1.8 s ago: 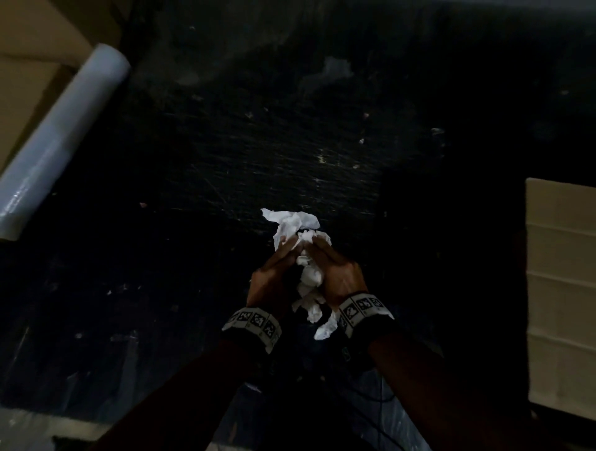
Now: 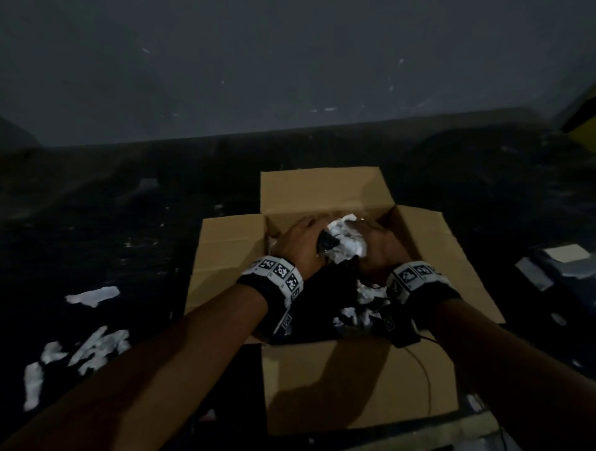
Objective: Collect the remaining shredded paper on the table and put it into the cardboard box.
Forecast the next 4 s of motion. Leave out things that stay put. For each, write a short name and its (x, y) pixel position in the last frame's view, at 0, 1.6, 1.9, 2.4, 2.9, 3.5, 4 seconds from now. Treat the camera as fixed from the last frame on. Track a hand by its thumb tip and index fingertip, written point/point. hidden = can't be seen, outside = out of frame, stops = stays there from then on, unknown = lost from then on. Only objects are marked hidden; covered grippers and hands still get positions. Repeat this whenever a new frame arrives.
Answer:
bunch of shredded white paper: (345, 240) (338, 258) (335, 252) (313, 266) stops
small handful of white paper scraps: (101, 348) (101, 348) (101, 348) (101, 348) (101, 348) (83, 341) (91, 327)
left hand: (329, 256)/(329, 214) (335, 307)/(325, 269) (328, 267)/(326, 227) (136, 334)/(135, 298) (42, 416)/(30, 371) (59, 380)/(70, 346) (67, 318)/(74, 293)
right hand: (340, 259)/(345, 222) (359, 286)/(350, 252) (344, 256)/(343, 226) (174, 299)/(163, 263) (98, 387)/(86, 353) (103, 380)/(68, 359) (109, 344)/(84, 330)

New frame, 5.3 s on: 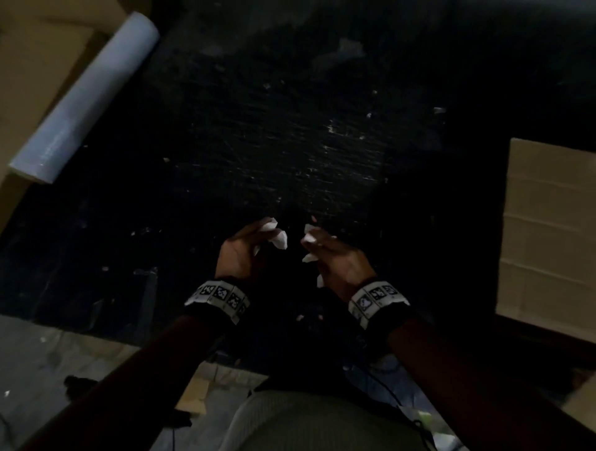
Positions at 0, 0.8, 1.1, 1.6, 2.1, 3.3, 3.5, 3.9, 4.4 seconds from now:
long white paper scrap: (276, 236) (328, 263) (326, 271) (392, 212) outside hidden hidden hidden hidden
small handful of white paper scraps: (310, 244) (358, 270) (359, 281) (447, 242) outside hidden hidden hidden hidden
left hand: (276, 246)/(282, 238) (321, 279)/(337, 262) (322, 293)/(334, 277) (380, 237)/(423, 220) outside (552, 286)/(565, 233) (546, 289)/(589, 228) outside outside
right hand: (319, 256)/(304, 236) (365, 290)/(349, 270) (363, 302)/(353, 283) (449, 273)/(440, 238) outside outside outside outside outside

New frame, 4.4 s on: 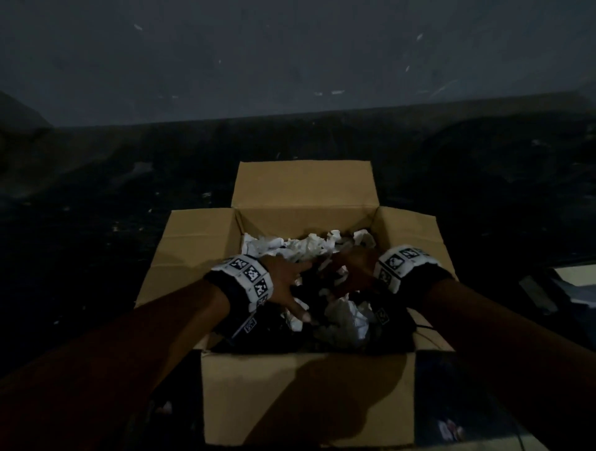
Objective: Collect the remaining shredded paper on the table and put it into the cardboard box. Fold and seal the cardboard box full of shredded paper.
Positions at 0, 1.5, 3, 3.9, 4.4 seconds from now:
brown Glodway cardboard box: (309, 293) (312, 305) (314, 272) (308, 287) (301, 298)
left hand: (310, 321)/(317, 267) (206, 363)/(242, 342) (276, 328)/(274, 287) (263, 296)/(232, 248) (258, 317)/(220, 266)
right hand: (329, 291)/(327, 277) (375, 355)/(355, 326) (352, 223)/(374, 186) (363, 294)/(381, 251) (351, 300)/(375, 255)

